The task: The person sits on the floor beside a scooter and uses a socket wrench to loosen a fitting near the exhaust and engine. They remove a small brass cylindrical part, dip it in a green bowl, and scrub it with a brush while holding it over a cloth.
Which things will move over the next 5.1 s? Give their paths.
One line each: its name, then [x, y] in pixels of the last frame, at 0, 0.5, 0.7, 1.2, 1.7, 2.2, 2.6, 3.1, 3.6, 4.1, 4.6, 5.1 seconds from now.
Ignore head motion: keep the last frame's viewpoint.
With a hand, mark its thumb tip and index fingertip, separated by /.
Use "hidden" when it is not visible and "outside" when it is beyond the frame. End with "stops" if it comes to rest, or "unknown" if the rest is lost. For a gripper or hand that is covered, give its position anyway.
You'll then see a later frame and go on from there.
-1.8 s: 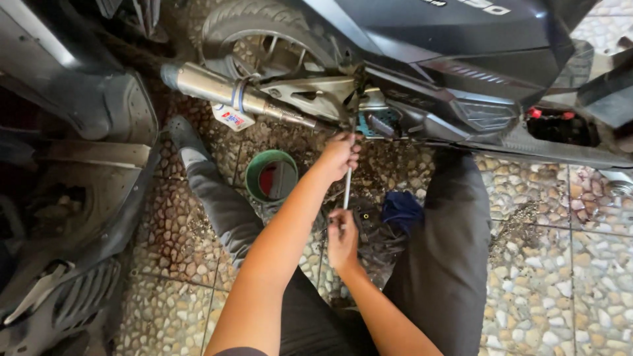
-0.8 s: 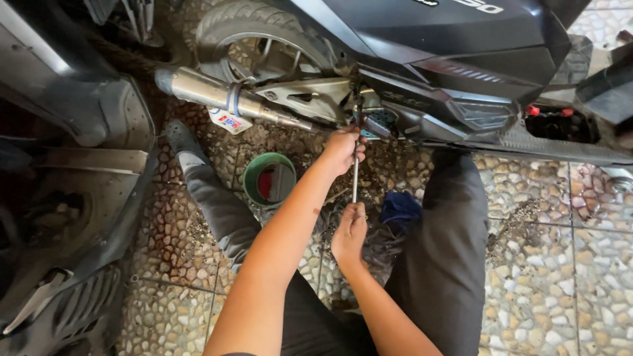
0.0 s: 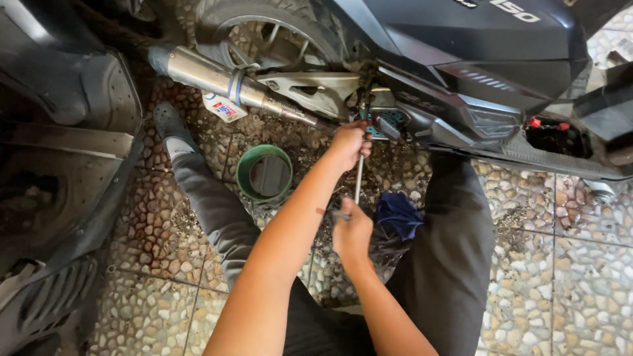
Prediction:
T-handle socket wrench: [361, 163] [349, 146] [352, 149] [359, 151] [299, 87] [156, 29] [282, 48] [322, 92] [296, 65] [283, 52] [378, 244] [368, 308]
left hand: [364, 127]/[369, 126] [367, 120]/[373, 120] [366, 122]/[373, 116] [367, 118]/[374, 123] [357, 176]/[371, 195] [352, 201]/[356, 223] [337, 222]/[349, 221] [340, 198]/[325, 219] [335, 202]/[338, 206] [342, 193]/[326, 222] [337, 196]/[339, 216] [347, 207]/[349, 222]
right hand: [345, 201]/[337, 203] [346, 194]/[341, 211] [371, 196]/[356, 210] [362, 192]/[356, 217] [367, 193]/[358, 213] [367, 177]/[362, 210] [348, 202]/[367, 220] [350, 189]/[370, 204] [361, 198]/[371, 213] [359, 196]/[370, 215] [342, 210]/[353, 193] [346, 222]/[344, 206]

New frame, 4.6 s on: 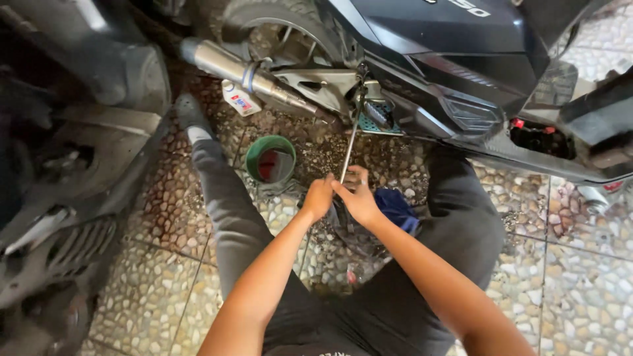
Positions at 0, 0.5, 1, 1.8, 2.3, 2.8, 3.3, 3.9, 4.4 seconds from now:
T-handle socket wrench: [351, 146] [352, 159] [351, 155] [349, 146] [335, 212] [360, 202] [343, 179] stops
left hand: [332, 175]/[332, 195] [340, 186]/[340, 201] [340, 177]/[331, 180] [312, 108]/[309, 117] [303, 114]/[303, 122] [306, 119]/[306, 128] [307, 116]/[304, 123] stops
right hand: [334, 182]/[346, 170] [337, 195]/[338, 183] [344, 187]/[342, 186] [358, 198]/[352, 201] [356, 227]/[348, 229] [386, 215]/[387, 221] [327, 200]/[331, 197] [344, 191]/[345, 192] [345, 139]/[346, 137]

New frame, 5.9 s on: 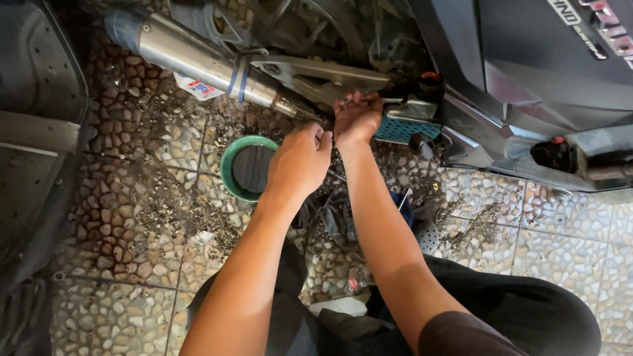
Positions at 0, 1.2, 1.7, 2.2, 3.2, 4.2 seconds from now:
small metal spanner: [388, 100] [390, 100] [393, 111] [387, 111] [385, 93] [393, 131]
left hand: [329, 137]/[321, 147] [324, 147]/[315, 154] [349, 140]/[338, 140] [371, 136]/[361, 124] [362, 131]/[356, 131] [383, 142]/[385, 144]
right hand: [383, 97]/[370, 98] [395, 89]/[371, 90] [381, 111]/[374, 117] [376, 111]/[368, 114] [377, 93]/[370, 94] [369, 165]/[368, 164]

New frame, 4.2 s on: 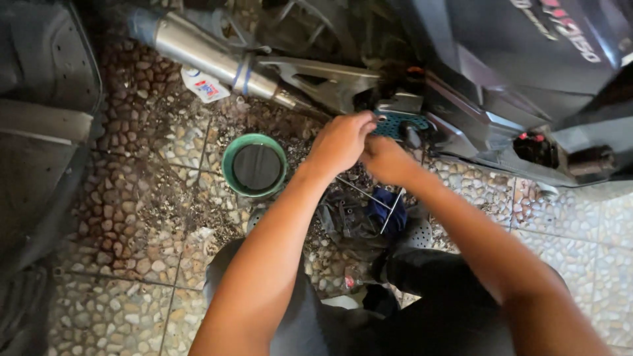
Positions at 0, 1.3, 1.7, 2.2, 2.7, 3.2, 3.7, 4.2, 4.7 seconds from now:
small metal spanner: [380, 118] [378, 102] hidden hidden hidden hidden hidden hidden hidden
left hand: [371, 128]/[374, 131] [373, 104]/[369, 95] [374, 107]/[363, 100] [389, 110]/[380, 96] [389, 113]/[377, 100] [389, 111]/[378, 99] [382, 113]/[359, 110] [388, 114]/[380, 102] [381, 115]/[377, 102]
right hand: [361, 154]/[360, 154] [407, 158]/[402, 155] [405, 159]/[402, 157] [408, 164]/[404, 161] [406, 164]/[406, 162] [404, 163]/[405, 162] stops

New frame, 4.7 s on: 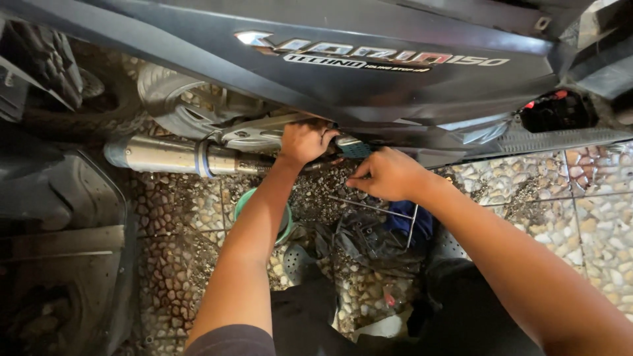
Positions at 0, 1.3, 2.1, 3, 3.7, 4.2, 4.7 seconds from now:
left hand: [336, 132]/[328, 121] [325, 119]/[321, 125] [340, 126]/[321, 140] [344, 127]/[321, 134] [339, 135]/[334, 109] [328, 126]/[325, 130] [322, 122]/[314, 133]
right hand: [350, 186]/[356, 183] [350, 185]/[357, 181] [349, 181]/[359, 180] [349, 179]/[363, 181] [347, 180]/[357, 181] [348, 188]/[361, 188] [364, 228]/[359, 214]

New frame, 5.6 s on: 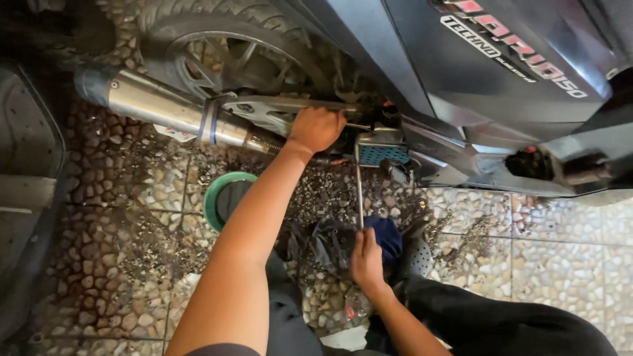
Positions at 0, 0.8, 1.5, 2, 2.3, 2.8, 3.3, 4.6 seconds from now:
T-handle socket wrench: [359, 193] [353, 172] [352, 166] [351, 169] [354, 166] [355, 164] [341, 190] [341, 217]
small metal spanner: [353, 126] [357, 124] [356, 123] [355, 122] [353, 120] [349, 123] [339, 123] [334, 119]
left hand: [343, 113]/[328, 130] [344, 112]/[330, 128] [341, 113]/[330, 127] [339, 112]/[329, 125] [337, 114]/[326, 123] [336, 115]/[329, 123] [322, 103]/[318, 117] [311, 105]/[310, 106]
right hand: [359, 233]/[360, 235] [354, 207]/[348, 220] [353, 205]/[347, 219] [356, 200]/[350, 215] [357, 201]/[351, 217] [356, 202]/[350, 221] [344, 233]/[339, 243] [345, 235]/[348, 239]

